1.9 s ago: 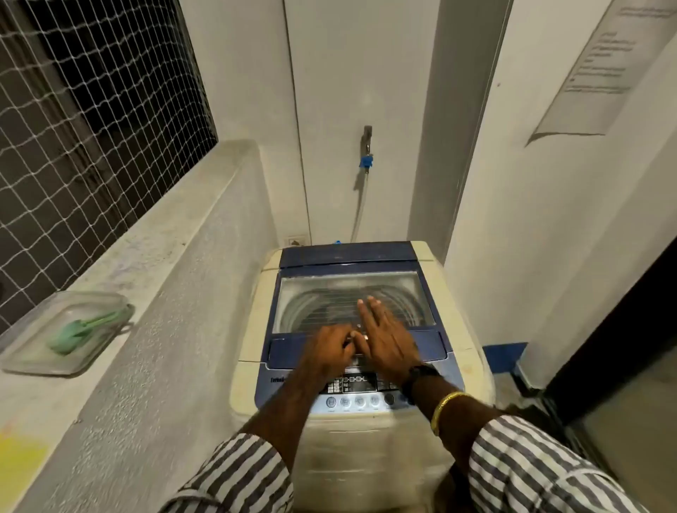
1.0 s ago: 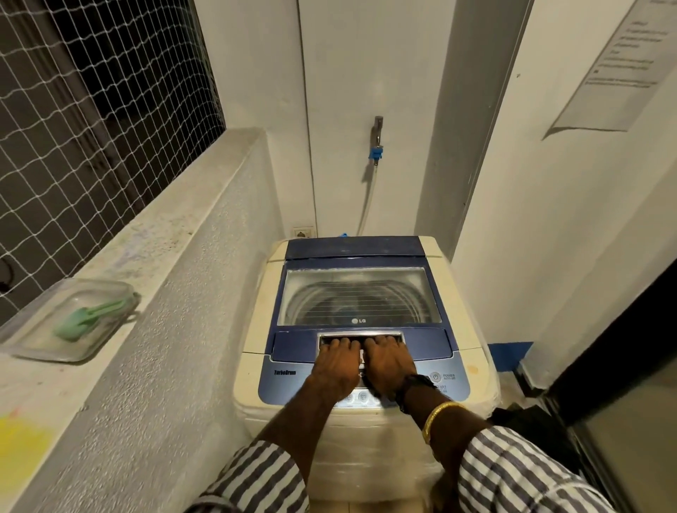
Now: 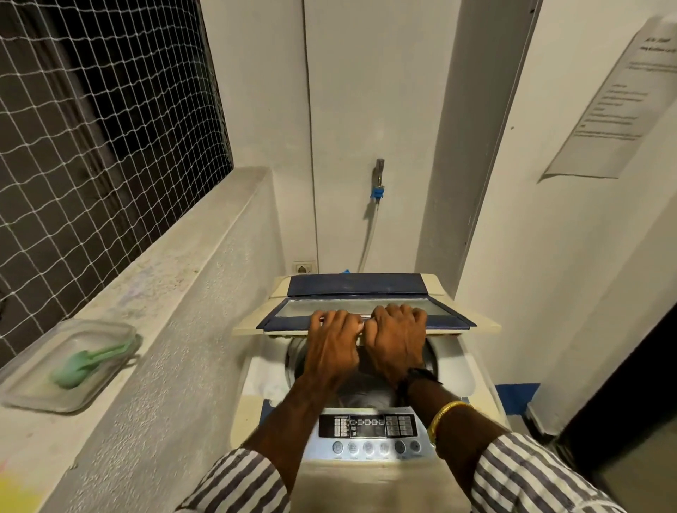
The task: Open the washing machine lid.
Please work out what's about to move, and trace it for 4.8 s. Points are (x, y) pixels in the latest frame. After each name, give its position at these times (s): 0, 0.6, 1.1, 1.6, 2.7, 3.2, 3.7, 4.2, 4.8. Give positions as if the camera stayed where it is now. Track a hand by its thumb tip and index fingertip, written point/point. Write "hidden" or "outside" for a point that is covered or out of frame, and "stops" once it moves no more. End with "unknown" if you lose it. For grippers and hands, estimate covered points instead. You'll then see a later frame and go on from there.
washing machine lid: (362, 308) (362, 276) (358, 264) (359, 252) stops
left hand: (360, 355)/(358, 330) (351, 270)/(355, 262) (352, 237)/(354, 230) (349, 211)/(346, 200) (350, 196)/(342, 188) (350, 197)/(341, 188) (351, 200)/(341, 182) (363, 233)/(344, 206) (373, 278)/(352, 242)
right hand: (373, 318)/(378, 329) (372, 254)/(378, 259) (372, 230)/(375, 230) (369, 209)/(373, 197) (365, 195)/(370, 186) (363, 194)/(371, 185) (364, 208)/(377, 186) (367, 231)/(379, 206) (380, 272)/(395, 244)

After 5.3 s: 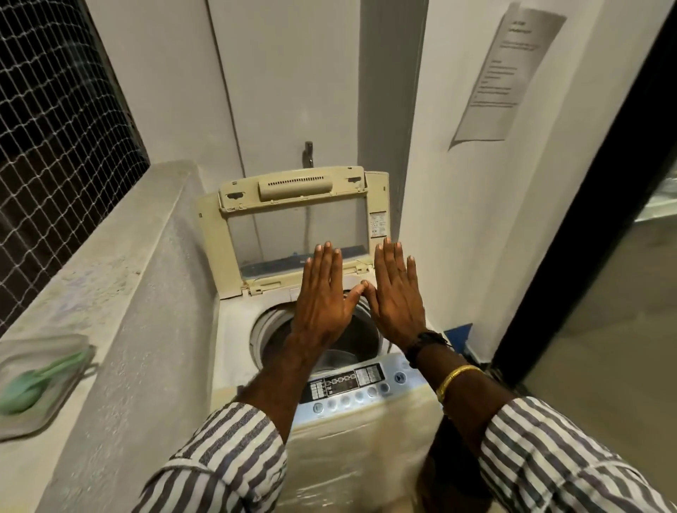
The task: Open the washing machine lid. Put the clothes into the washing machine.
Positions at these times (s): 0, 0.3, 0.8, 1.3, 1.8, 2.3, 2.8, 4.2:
left hand: (361, 286)/(335, 251) (402, 299)/(376, 262) (498, 326)/(460, 289) (537, 352)/(499, 319) (509, 364)/(495, 345) (500, 379)/(492, 368) (495, 402)/(479, 393) (472, 407)/(457, 409)
right hand: (367, 282)/(381, 249) (413, 294)/(430, 260) (506, 327)/(519, 290) (545, 352)/(561, 319) (537, 358)/(550, 336) (518, 377)/(535, 360) (505, 401)/(518, 389) (502, 412)/(494, 414)

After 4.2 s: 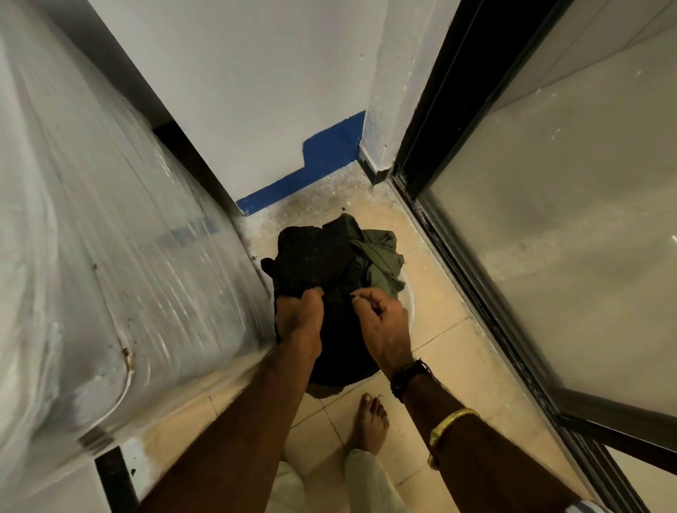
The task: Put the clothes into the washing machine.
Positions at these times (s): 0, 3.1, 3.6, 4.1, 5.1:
black garment: (326, 296) outside outside outside outside

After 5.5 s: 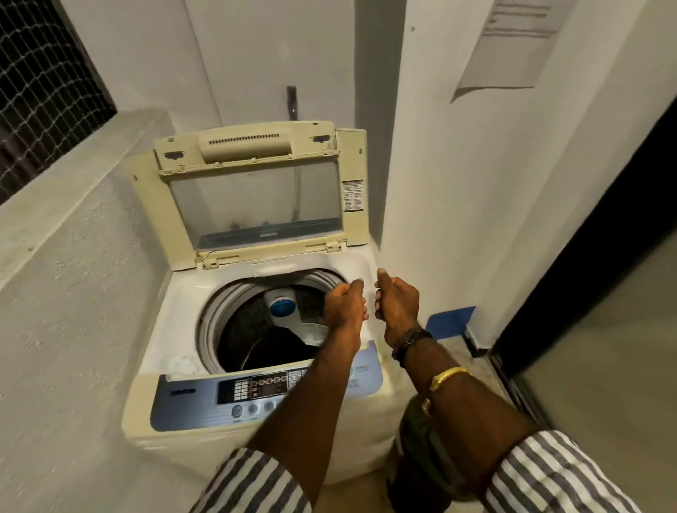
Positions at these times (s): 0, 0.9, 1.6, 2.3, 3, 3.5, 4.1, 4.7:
olive green garment: (425, 442) (425, 442) (425, 442) (426, 453) (421, 458) (428, 444) (450, 400) (472, 347)
left hand: (359, 282)/(365, 294) (491, 366)/(484, 369) (471, 408)/(445, 409) (459, 428)/(422, 411) (447, 435)/(439, 426) (448, 431)/(443, 422) (472, 397)/(465, 388) (510, 351)/(501, 338)
right hand: (381, 272)/(373, 289) (522, 359)/(518, 373) (483, 415)/(484, 409) (457, 418)/(496, 405) (469, 420)/(481, 413) (481, 432)/(489, 413) (513, 405)/(520, 386) (556, 355)/(564, 342)

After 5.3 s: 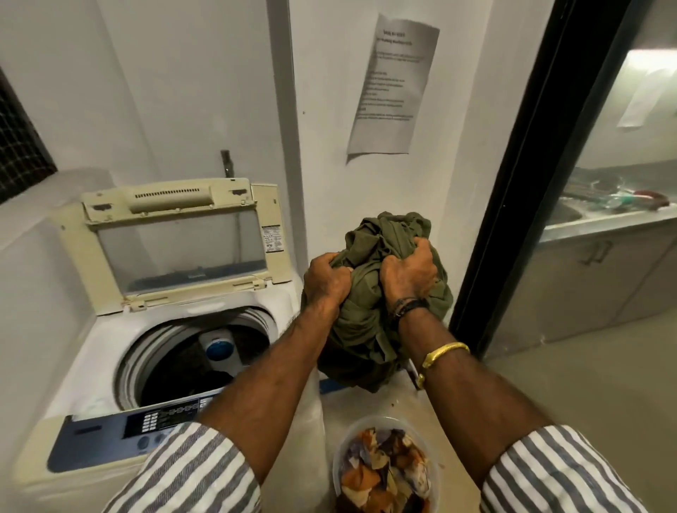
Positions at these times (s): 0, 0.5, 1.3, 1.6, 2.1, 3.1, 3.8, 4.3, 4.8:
olive green garment: (372, 291) (265, 244) (188, 318) (207, 328) (259, 328) (272, 327) (209, 356) (220, 373) (228, 372)
left hand: (347, 269)/(350, 258) (219, 217)/(223, 204) (130, 299)/(137, 294) (140, 320)/(147, 316) (207, 317)/(197, 317) (243, 321)/(241, 309) (197, 320)/(177, 303) (194, 345)/(199, 333) (209, 339)/(212, 339)
right hand: (394, 260)/(407, 243) (277, 204)/(293, 183) (178, 281)/(191, 267) (176, 299)/(185, 292) (211, 317)/(208, 318) (262, 303)/(268, 306) (173, 318)/(170, 316) (200, 334)/(208, 340) (216, 337)/(217, 337)

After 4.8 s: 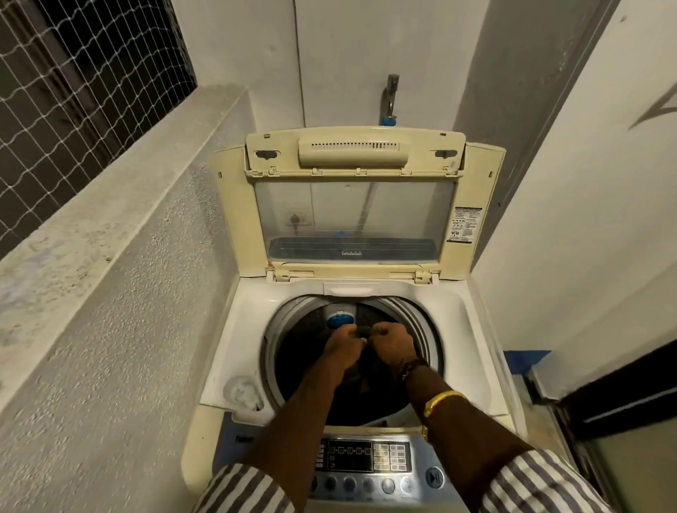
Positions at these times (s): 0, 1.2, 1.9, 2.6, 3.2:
olive green garment: (367, 370) (340, 368) stops
left hand: (365, 341)/(364, 338) (443, 406)/(444, 412) outside outside outside
right hand: (371, 340)/(370, 337) (461, 415)/(461, 405) outside/(618, 512) outside outside

